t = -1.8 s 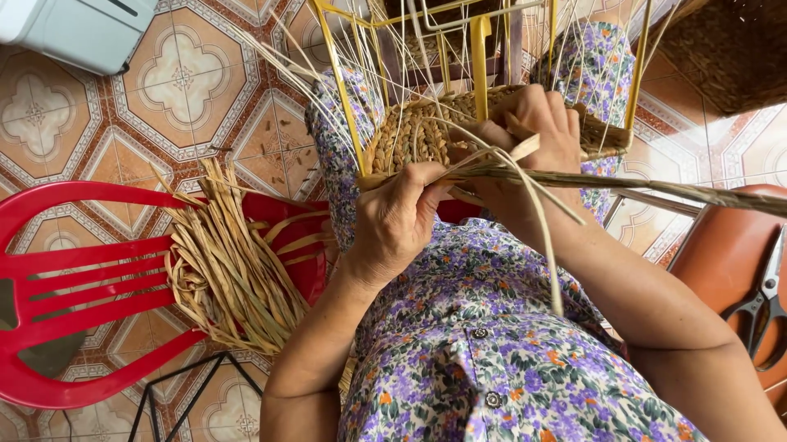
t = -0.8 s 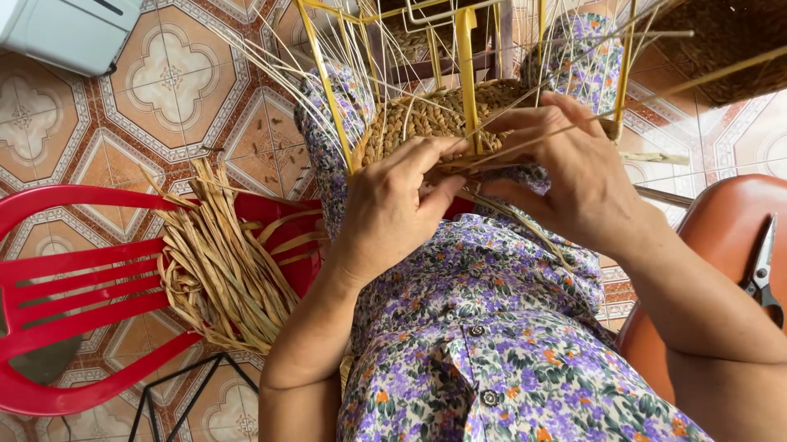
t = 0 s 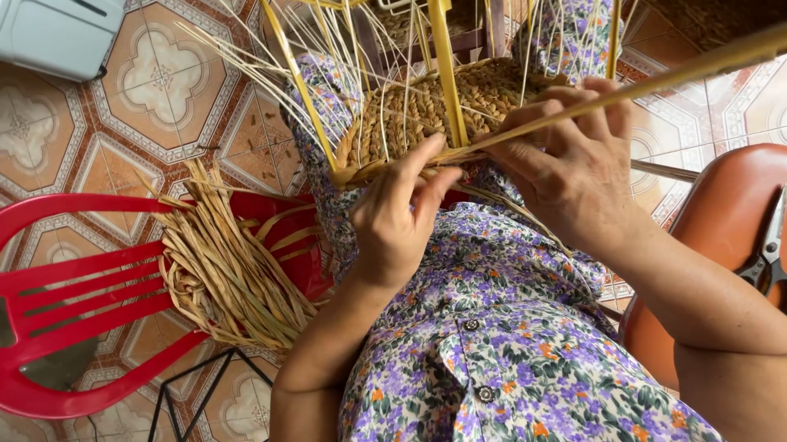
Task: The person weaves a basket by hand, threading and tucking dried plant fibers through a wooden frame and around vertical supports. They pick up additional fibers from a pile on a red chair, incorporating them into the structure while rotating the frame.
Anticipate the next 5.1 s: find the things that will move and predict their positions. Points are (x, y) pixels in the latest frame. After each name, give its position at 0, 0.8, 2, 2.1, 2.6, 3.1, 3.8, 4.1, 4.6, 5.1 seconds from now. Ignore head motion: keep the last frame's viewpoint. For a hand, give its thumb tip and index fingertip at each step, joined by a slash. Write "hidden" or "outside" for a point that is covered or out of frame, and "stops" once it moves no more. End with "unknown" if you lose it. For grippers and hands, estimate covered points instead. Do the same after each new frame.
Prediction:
left hand: (454, 174)/(432, 150) (461, 167)/(452, 156) (450, 139)/(451, 141) (446, 140)/(444, 136) (457, 168)/(454, 140) (466, 177)/(475, 148) (485, 153)/(477, 147) (480, 165)/(476, 148) (477, 195)/(496, 181) (466, 168)/(478, 153)
right hand: (482, 158)/(484, 143) (472, 170)/(479, 151) (469, 105)/(457, 38) (476, 100)/(462, 43) (547, 137)/(551, 134) (554, 207)/(579, 147) (556, 199)/(557, 181) (496, 161)/(489, 137) (485, 156)/(483, 142) (594, 145)/(588, 141)

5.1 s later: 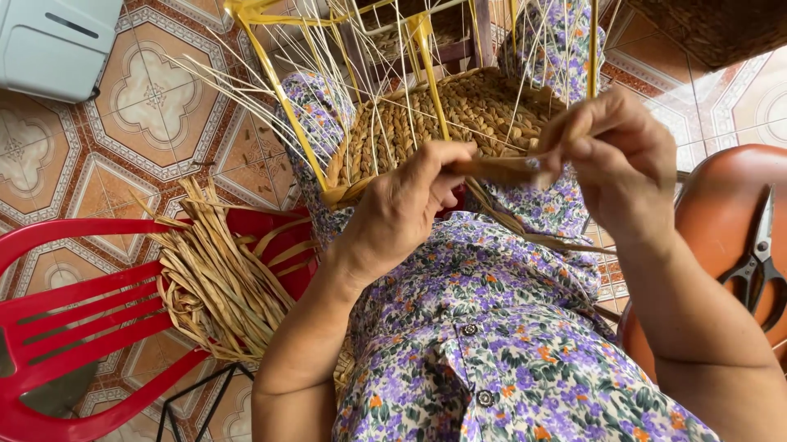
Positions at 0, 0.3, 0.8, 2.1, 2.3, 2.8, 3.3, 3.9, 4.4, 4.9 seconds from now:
left hand: (452, 174)/(463, 159) (472, 152)/(479, 141) (482, 159)/(485, 136) (485, 165)/(476, 155) (483, 165)/(476, 152) (506, 164)/(504, 151) (500, 148)/(506, 145) (516, 166)/(509, 156) (512, 177)/(502, 160) (528, 148)/(518, 144)
right hand: (573, 147)/(567, 144) (505, 182)/(518, 147) (516, 230)/(526, 201) (488, 152)/(504, 133) (542, 131)/(553, 128) (584, 148)/(574, 139) (571, 151)/(580, 141) (557, 183)/(572, 164) (497, 155)/(488, 125) (594, 164)/(594, 144)

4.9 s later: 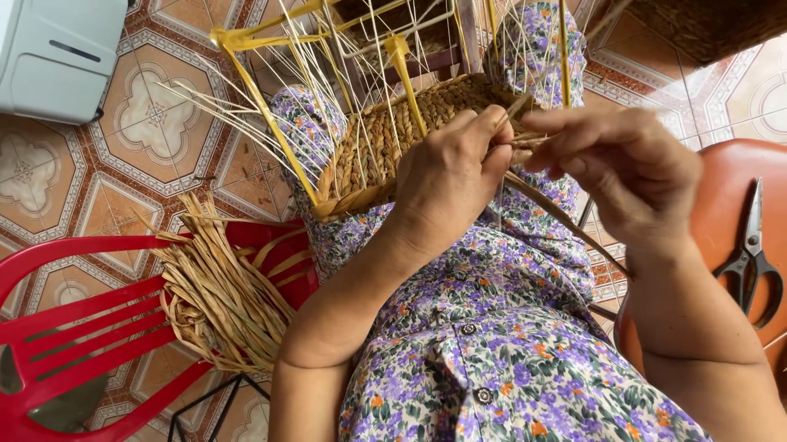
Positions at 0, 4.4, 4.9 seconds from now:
woven basket on yellow frame: (408, 108) (388, 103) (401, 97)
dried fiber strand: hidden (197, 179) (631, 217)
left hand: (510, 146)/(499, 142) (195, 281)/(212, 273) (447, 218)/(444, 191)
right hand: (567, 157)/(566, 138) (561, 236)/(553, 180) (683, 258)/(660, 216)

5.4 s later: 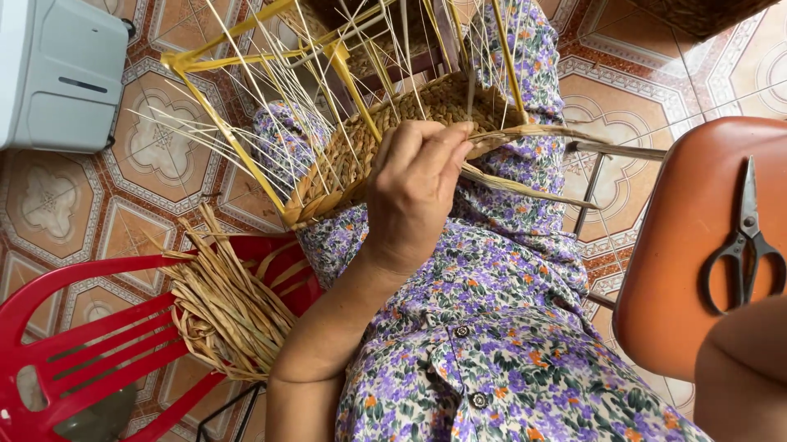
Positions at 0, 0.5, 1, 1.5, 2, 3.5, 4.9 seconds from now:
dried fiber strand: (601, 168) (589, 128) (565, 131) (525, 134) (530, 78) (507, 138) (559, 56)
left hand: (472, 146)/(465, 130) (458, 174)/(446, 175) (463, 152)/(449, 145) (487, 158)/(487, 146) (466, 150)/(461, 145) (450, 158)/(441, 149) (502, 132)/(489, 133)
right hand: (664, 217)/(665, 186) (479, 157)/(473, 120) (503, 164)/(522, 148) (516, 118)/(529, 103) (525, 159)/(526, 137) (539, 128)/(542, 119) (532, 185)/(527, 168)

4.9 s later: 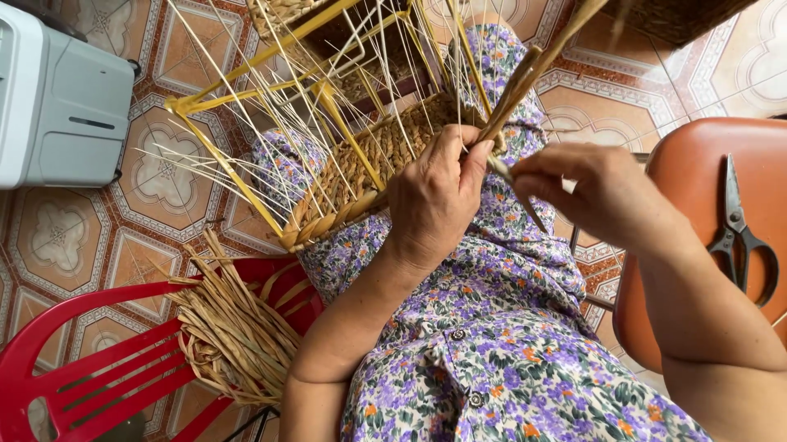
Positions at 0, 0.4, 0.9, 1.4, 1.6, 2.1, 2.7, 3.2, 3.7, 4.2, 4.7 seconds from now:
dried fiber strand: (535, 68) (486, 52) (496, 69) (539, 49) (558, 60) (607, 52) (660, 63) (585, 99) (594, 82) (593, 97) (595, 105)
left hand: (487, 142)/(476, 144) (492, 147)/(476, 144) (492, 125)/(489, 125) (504, 148)/(504, 127) (512, 140)/(511, 117) (520, 116)/(517, 110) (527, 105)/(516, 112) (503, 128)/(506, 108) (479, 121)/(481, 104) (469, 96)/(462, 91) (475, 98)/(472, 82)
right hand: (520, 191)/(515, 175) (478, 112)/(498, 93) (523, 102)/(510, 84) (556, 61)/(552, 58) (580, 77)/(576, 80) (681, 29)/(683, 17) outside (537, 136)/(525, 122) (490, 114)/(514, 92) (496, 118)/(517, 66) (514, 136)/(520, 86)

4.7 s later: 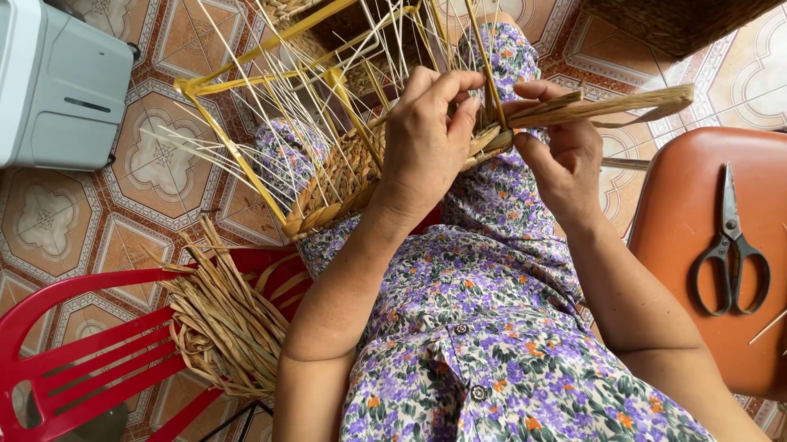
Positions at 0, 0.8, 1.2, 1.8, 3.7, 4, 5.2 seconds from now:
woven basket on yellow frame: (363, 123) (363, 126) (384, 136) (444, 120) (388, 141) (388, 141) (367, 150)
dried fiber strand: (603, 107) (586, 120) (580, 115) hidden (589, 126) (589, 126) (567, 142)
long dried fiber strand: hidden hidden hidden hidden outside (254, 346) (374, 243)
left hand: (480, 98)/(478, 81) (472, 154)/(458, 158) (449, 184)/(444, 177) (180, 316)/(180, 310) unknown
right hand: (517, 137)/(524, 88) (523, 129)/(523, 117) (510, 139)/(528, 125) (610, 140)/(609, 146) (326, 375)/(291, 351) (488, 314)/(478, 294) (518, 134)/(513, 115)

